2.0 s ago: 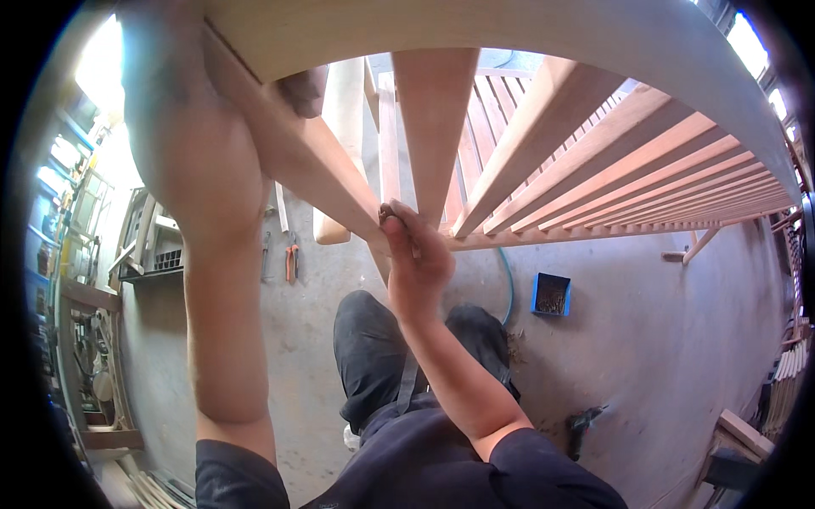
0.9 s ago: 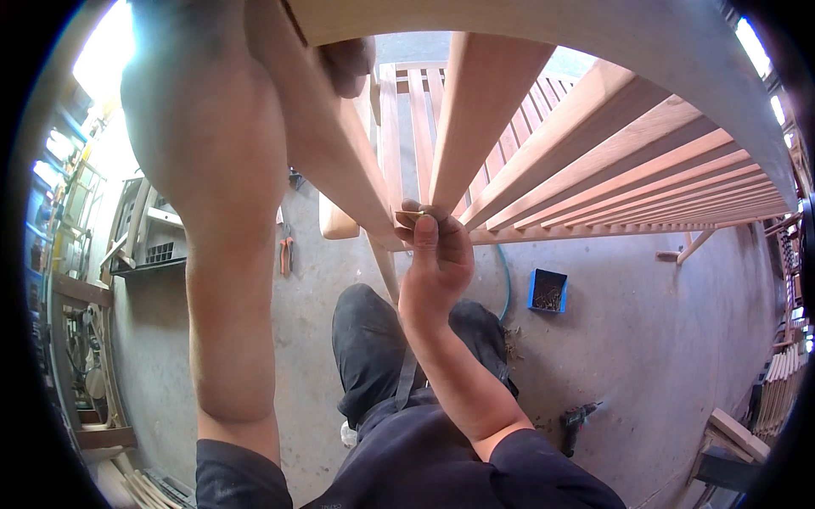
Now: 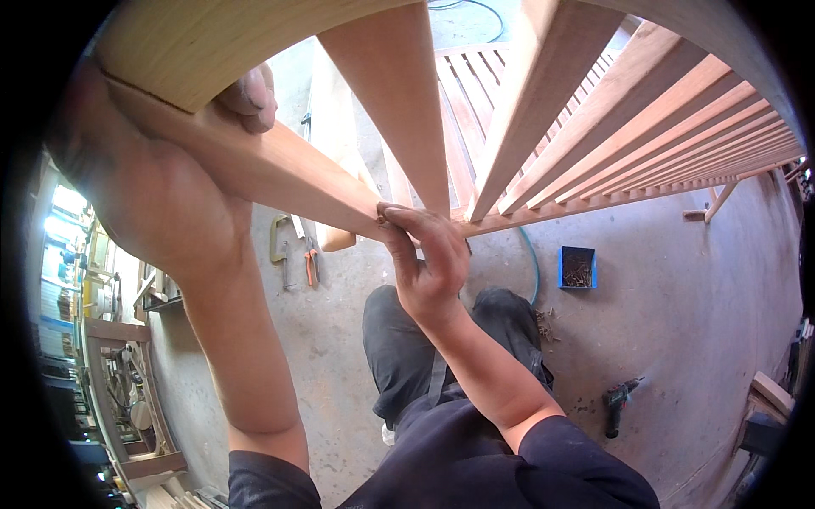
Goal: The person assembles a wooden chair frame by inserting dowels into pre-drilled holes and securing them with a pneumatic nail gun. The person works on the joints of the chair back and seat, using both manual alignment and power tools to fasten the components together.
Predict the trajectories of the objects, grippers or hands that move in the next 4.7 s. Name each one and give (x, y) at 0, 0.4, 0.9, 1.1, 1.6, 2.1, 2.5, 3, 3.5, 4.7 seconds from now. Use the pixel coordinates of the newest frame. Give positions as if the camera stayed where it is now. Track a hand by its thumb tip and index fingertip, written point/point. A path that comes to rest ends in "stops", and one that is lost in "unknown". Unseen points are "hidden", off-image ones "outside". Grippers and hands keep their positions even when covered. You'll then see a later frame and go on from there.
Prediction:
left hand: (101, 134)/(162, 63) (100, 130)/(167, 56) (99, 104)/(186, 23) (138, 42)/outside outside outside outside (200, 13)/(295, 11) (211, 34)/(298, 37) (180, 73)/(270, 72)
right hand: (386, 224)/(393, 213) (396, 214)/(399, 202) (396, 210)/(393, 199) (401, 212)/(399, 200) (412, 205)/(409, 195) (405, 207)/(404, 198) (416, 201)/(415, 192) (404, 206)/(402, 197) (396, 201)/(401, 202) (402, 208)/(399, 194)

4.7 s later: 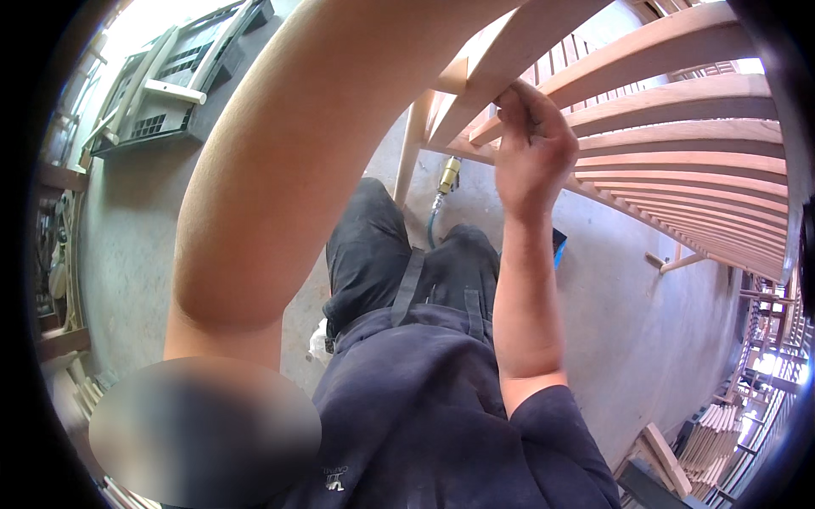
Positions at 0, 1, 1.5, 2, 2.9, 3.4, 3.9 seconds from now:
yellow and black pneumatic angle driver with air hose: (450, 176) (450, 176) (450, 176) (446, 186) (481, 252) (450, 281) (488, 255)
right hand: (506, 96)/(508, 82) (504, 107)/(497, 86) (510, 149)/(503, 127) (428, 199)/(442, 206) (502, 290)/(515, 283) (458, 324)/(471, 301) (459, 283)/(480, 267)

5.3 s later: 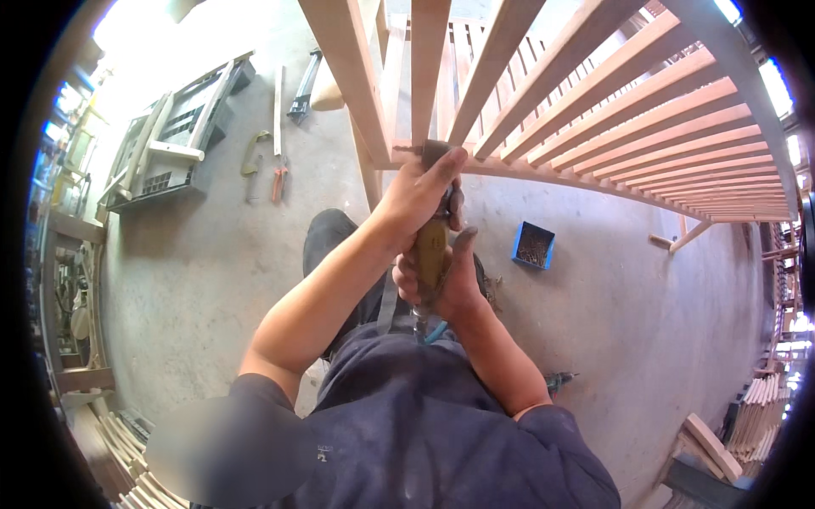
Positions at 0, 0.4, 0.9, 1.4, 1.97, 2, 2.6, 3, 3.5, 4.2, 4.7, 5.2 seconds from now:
yellow and black pneumatic angle driver with air hose: (433, 235) (434, 239) (428, 240) (432, 246) (430, 243) (429, 243) (433, 245) (440, 255) (430, 247) (425, 232) (397, 193) (361, 190)
left hand: (460, 149)/(457, 186) (464, 155)/(459, 184) (462, 155)/(456, 188) (465, 155)/(459, 188) (461, 159)/(457, 190) (460, 158)/(456, 189) (465, 162)/(460, 194) (481, 170)/(471, 203) (464, 162)/(460, 196) (458, 141)/(459, 167) (428, 123)/(424, 139) (411, 118)/(401, 138)
right hand: (482, 224)/(408, 250) (481, 227)/(415, 260) (472, 233)/(410, 254) (432, 260)/(407, 283) (481, 241)/(413, 271) (481, 241)/(414, 271) (453, 245)/(410, 275) (431, 258)/(413, 270) (476, 247)/(410, 272) (489, 239)/(406, 259) (444, 209)/(357, 225) (400, 210)/(334, 223)

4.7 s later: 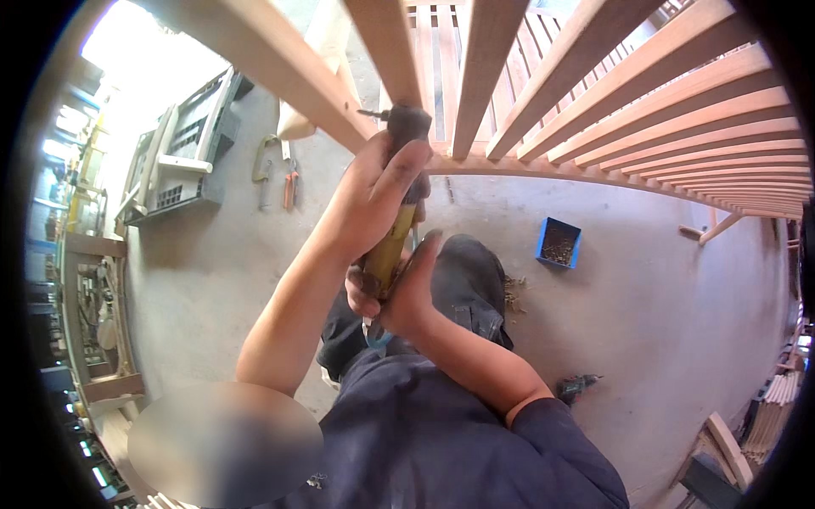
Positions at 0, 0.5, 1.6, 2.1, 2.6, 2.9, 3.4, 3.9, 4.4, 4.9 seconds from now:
yellow and black pneumatic angle driver with air hose: (393, 223) (371, 209) (367, 210) (362, 210) (366, 218) (383, 220) (386, 220) stops
left hand: (419, 143)/(421, 156) (395, 141)/(393, 158) (397, 133)/(271, 86) (388, 121)/(289, 93) (396, 122)/(298, 99) (404, 124)/(285, 97) (406, 120)/(315, 100) (404, 123)/(314, 98) (410, 115)/(313, 95) (411, 112)/(312, 93)
right hand: (451, 233)/(355, 257) (401, 237)/(331, 255) (394, 237)/(326, 261) (394, 247)/(320, 255) (398, 232)/(333, 254) (418, 228)/(353, 244) (432, 227)/(353, 249) (426, 224)/(352, 249) (433, 218)/(357, 243) (435, 217)/(361, 239)

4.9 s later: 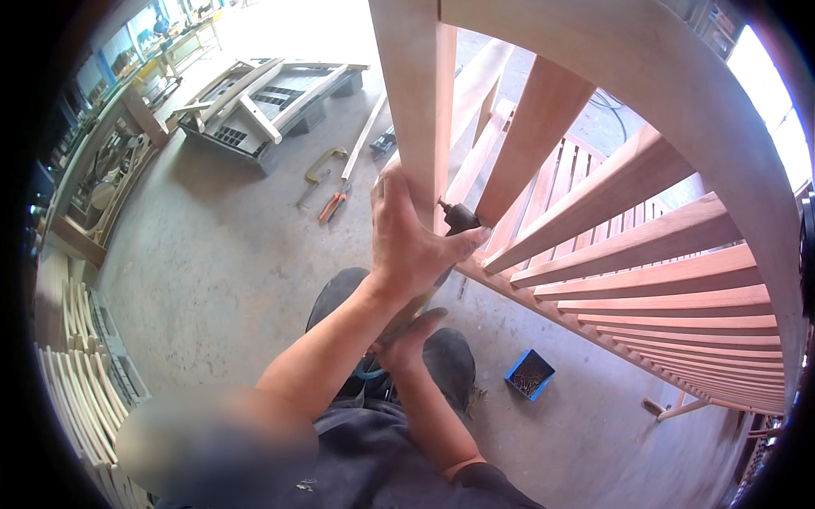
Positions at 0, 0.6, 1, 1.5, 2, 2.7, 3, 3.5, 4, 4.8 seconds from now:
left hand: (482, 229)/(421, 168) (484, 229)/(422, 173) (475, 241)/(420, 158) (461, 239)/(416, 164) (464, 238)/(421, 160) (463, 236)/(418, 162) (464, 232)/(421, 162) stops
right hand: (450, 311)/(383, 295) (450, 313)/(384, 296) (461, 317)/(390, 291) (457, 318)/(377, 299) (457, 328)/(397, 302) (449, 311)/(377, 309) (451, 310)/(379, 311) (456, 307)/(378, 317) (461, 314)/(376, 314) (459, 308)/(373, 312)

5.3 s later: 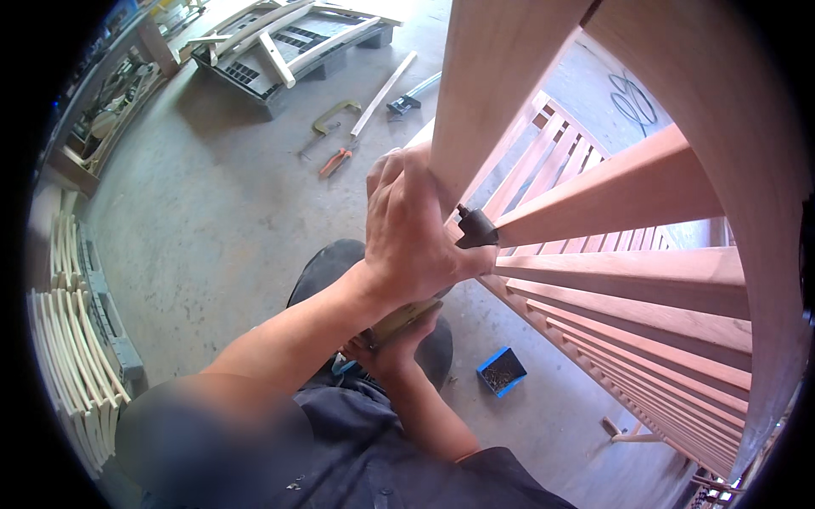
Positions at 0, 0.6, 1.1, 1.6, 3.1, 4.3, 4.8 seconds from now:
yellow and black pneumatic angle driver with air hose: (413, 312) (425, 292) (434, 296) (425, 321) (404, 293) (412, 282) (415, 284)
left hand: (483, 237)/(451, 157) (456, 260)/(440, 236) (509, 281)/(490, 287) (499, 298)/(477, 304) (497, 244)/(474, 263) (436, 287)/(422, 292) (439, 299)/(432, 295)
right hand: (442, 313)/(361, 311) (453, 317)/(381, 295) (390, 305)/(388, 297) (398, 338)/(383, 319) (452, 331)/(367, 281) (538, 238)/(520, 200) (545, 237)/(521, 208)

